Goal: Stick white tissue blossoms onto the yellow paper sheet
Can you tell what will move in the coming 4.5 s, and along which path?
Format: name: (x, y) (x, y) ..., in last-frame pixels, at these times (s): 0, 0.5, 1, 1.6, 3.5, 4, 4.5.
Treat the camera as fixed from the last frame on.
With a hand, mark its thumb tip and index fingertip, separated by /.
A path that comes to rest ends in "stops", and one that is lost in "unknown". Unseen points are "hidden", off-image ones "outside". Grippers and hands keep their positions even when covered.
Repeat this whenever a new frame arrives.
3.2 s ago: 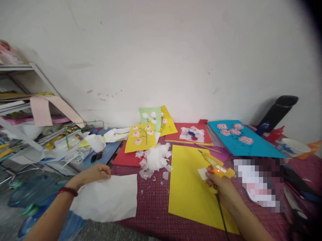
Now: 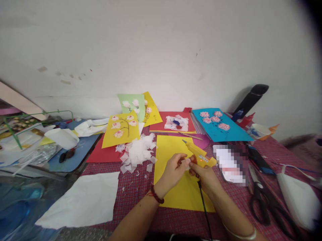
yellow card with pink blossoms on a branch: (121, 129) (121, 129) (121, 129) (121, 129) (122, 128) (115, 123) (108, 117)
small white tissue square: (186, 163) (184, 161) (179, 159) (183, 162) (186, 162) stops
left hand: (188, 162)/(189, 158) (186, 165)/(184, 156) (180, 159)/(179, 160) (183, 161)/(182, 162) (106, 128)/(104, 130) unknown

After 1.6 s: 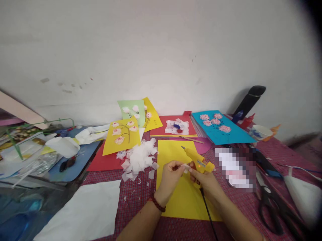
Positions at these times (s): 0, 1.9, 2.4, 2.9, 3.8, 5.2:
yellow hot glue gun: (198, 161) (202, 160) (202, 158) (203, 159) (209, 161) hidden
yellow card with pink blossoms on a branch: (122, 136) (123, 134) (117, 130) (109, 124) (89, 100) (114, 122)
small white tissue square: (186, 168) (190, 168) (191, 167) (192, 167) (195, 167) hidden
left hand: (186, 167)/(185, 168) (108, 135)/(106, 137) unknown
right hand: (189, 167)/(192, 167) (193, 165)/(196, 165) (193, 163)/(196, 164) (194, 164)/(197, 164) (199, 164)/(201, 164) unknown

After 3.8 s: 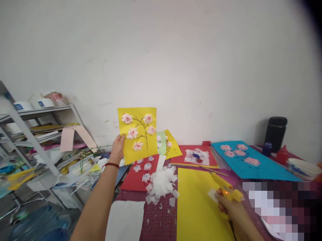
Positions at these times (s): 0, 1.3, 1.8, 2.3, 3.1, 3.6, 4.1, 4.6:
yellow hot glue gun: (226, 189) hidden hidden (226, 187) (252, 182) (252, 182) (237, 183) (231, 184)
yellow card with pink blossoms on a branch: (137, 133) (143, 148) (151, 152) stops
small white tissue square: (213, 195) hidden hidden (212, 194) (233, 183) (234, 183) (224, 189) (220, 191)
left hand: (126, 136)/(126, 134) (136, 147)/(136, 147) (134, 143)/(133, 143) (144, 196)/(147, 191) (193, 173)/(194, 173) (199, 165)/(200, 166) (188, 172)/(187, 171) (195, 164)/(191, 162)

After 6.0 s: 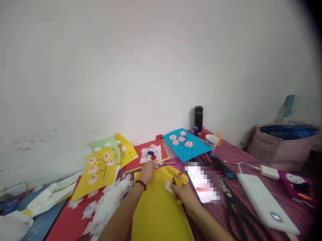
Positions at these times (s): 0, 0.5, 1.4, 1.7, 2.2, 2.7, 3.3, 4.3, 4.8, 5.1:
small white tissue square: (169, 187) (170, 186) (171, 183) (171, 183) (171, 184) (171, 184) (171, 184) (170, 189) (162, 185) (172, 188)
left hand: (154, 167)/(155, 167) (138, 169)/(138, 172) (160, 163)/(162, 163) (152, 147)/(153, 149) (161, 144)/(160, 144) (161, 146)/(162, 146) (133, 163)/(132, 160) (171, 186)/(169, 187) (161, 182)/(159, 183) (171, 187)/(172, 188)

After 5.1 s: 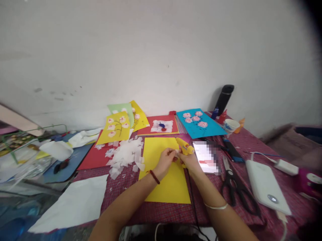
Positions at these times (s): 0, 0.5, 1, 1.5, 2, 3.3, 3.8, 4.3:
yellow hot glue gun: (185, 147) (186, 148) (164, 140) (148, 139) (135, 145) (180, 148) (191, 155) (190, 156)
small white tissue square: (177, 154) (178, 153) (156, 148) (142, 147) hidden hidden hidden hidden
long white tissue strip: (131, 133) (131, 133) (131, 133) (131, 133) (131, 133) (157, 168) (164, 135) (169, 114)
left hand: (177, 153)/(177, 154) (140, 169)/(146, 163) (116, 148)/(117, 149) (131, 166)/(136, 161) (101, 151)/(100, 151) (158, 158)/(157, 162) (148, 111)/(147, 111) (168, 113)/(167, 112)
right hand: (177, 152)/(179, 153) (178, 153)/(181, 151) (156, 149)/(159, 148) (142, 147)/(145, 145) (131, 152)/(133, 150) (170, 152)/(173, 153) (180, 157)/(182, 157) (183, 156)/(181, 159)

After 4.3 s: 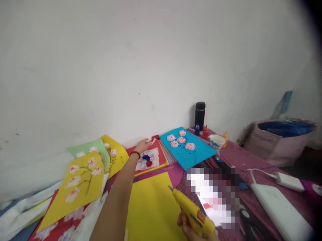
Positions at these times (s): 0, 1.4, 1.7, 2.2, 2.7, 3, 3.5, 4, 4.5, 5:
yellow hot glue gun: (194, 213) (188, 235) (195, 226) (199, 220) (201, 222) outside outside (181, 230) (148, 217) (155, 216)
plain yellow paper sheet: (153, 213) outside (165, 240) outside outside outside outside stops
long white tissue strip: (152, 141) (146, 148) stops
left hand: (151, 142)/(150, 140) outside outside outside outside outside outside outside outside outside
right hand: (184, 219)/(182, 220) outside outside/(188, 233) (192, 236)/(191, 222) (192, 234)/(191, 224) outside outside unknown

